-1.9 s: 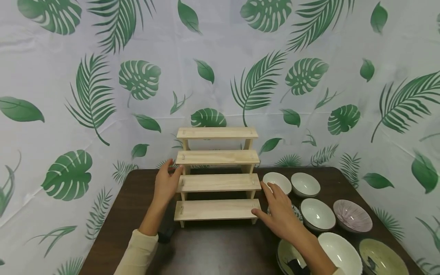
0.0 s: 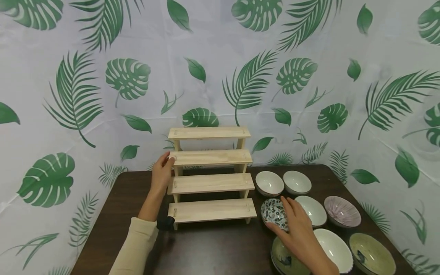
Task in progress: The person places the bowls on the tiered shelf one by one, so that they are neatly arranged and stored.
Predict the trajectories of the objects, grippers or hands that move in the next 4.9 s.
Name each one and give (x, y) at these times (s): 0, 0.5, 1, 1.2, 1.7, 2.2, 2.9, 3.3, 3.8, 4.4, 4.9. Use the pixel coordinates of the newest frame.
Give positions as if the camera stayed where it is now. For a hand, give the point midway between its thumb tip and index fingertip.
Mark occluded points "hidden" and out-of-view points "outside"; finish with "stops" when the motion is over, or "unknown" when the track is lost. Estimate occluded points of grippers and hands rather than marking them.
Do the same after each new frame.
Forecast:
right hand: (277, 209) (290, 211) (304, 215) (310, 217) (322, 220) (335, 227) (350, 235) (362, 243) (372, 251) (372, 251) unknown

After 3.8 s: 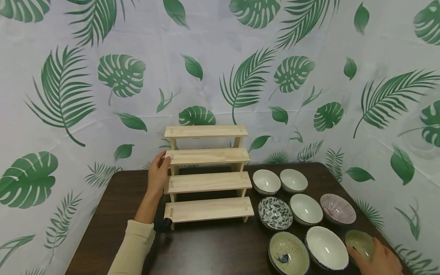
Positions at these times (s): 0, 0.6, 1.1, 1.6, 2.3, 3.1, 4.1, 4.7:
olive green bowl with blue motif: (363, 248) (363, 248) (363, 248) (365, 247) (367, 246) (364, 231) (336, 212) (310, 201)

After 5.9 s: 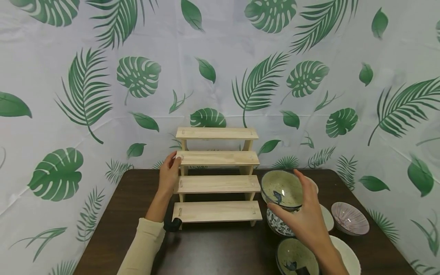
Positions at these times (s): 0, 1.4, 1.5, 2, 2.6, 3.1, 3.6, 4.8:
olive green bowl with blue motif: (283, 191) (242, 170) (239, 169) (227, 159) (217, 152) (211, 144) (205, 137) (192, 125)
right hand: (283, 185) (243, 167) (240, 165) (228, 156) (218, 147) (212, 140) (206, 133) (194, 120)

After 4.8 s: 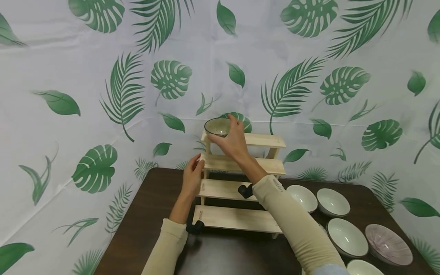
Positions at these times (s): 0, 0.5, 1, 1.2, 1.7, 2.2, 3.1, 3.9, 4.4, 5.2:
right hand: (221, 124) (222, 122) (223, 121) (222, 120) (222, 121) (222, 123) (239, 131) (251, 151) (255, 160) (273, 176)

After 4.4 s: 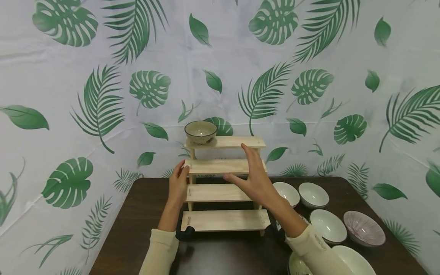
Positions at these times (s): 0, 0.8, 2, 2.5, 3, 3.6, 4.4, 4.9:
white bowl with scalloped rim: (355, 261) (355, 261) (355, 261) (355, 261) (355, 261) (355, 261) (355, 261) (345, 260)
right hand: (235, 158) (252, 173) (282, 200) (297, 210) (311, 226) (332, 241) (347, 259) (347, 263)

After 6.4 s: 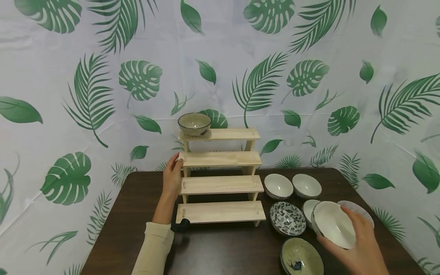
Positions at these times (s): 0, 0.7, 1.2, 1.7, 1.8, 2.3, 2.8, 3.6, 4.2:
white bowl with scalloped rim: (334, 225) (320, 211) (312, 199) (297, 189) (295, 188) (283, 178) (275, 171) (266, 155) (262, 147)
right hand: (333, 220) (317, 204) (305, 192) (292, 183) (290, 181) (282, 172) (275, 164) (268, 151) (264, 143)

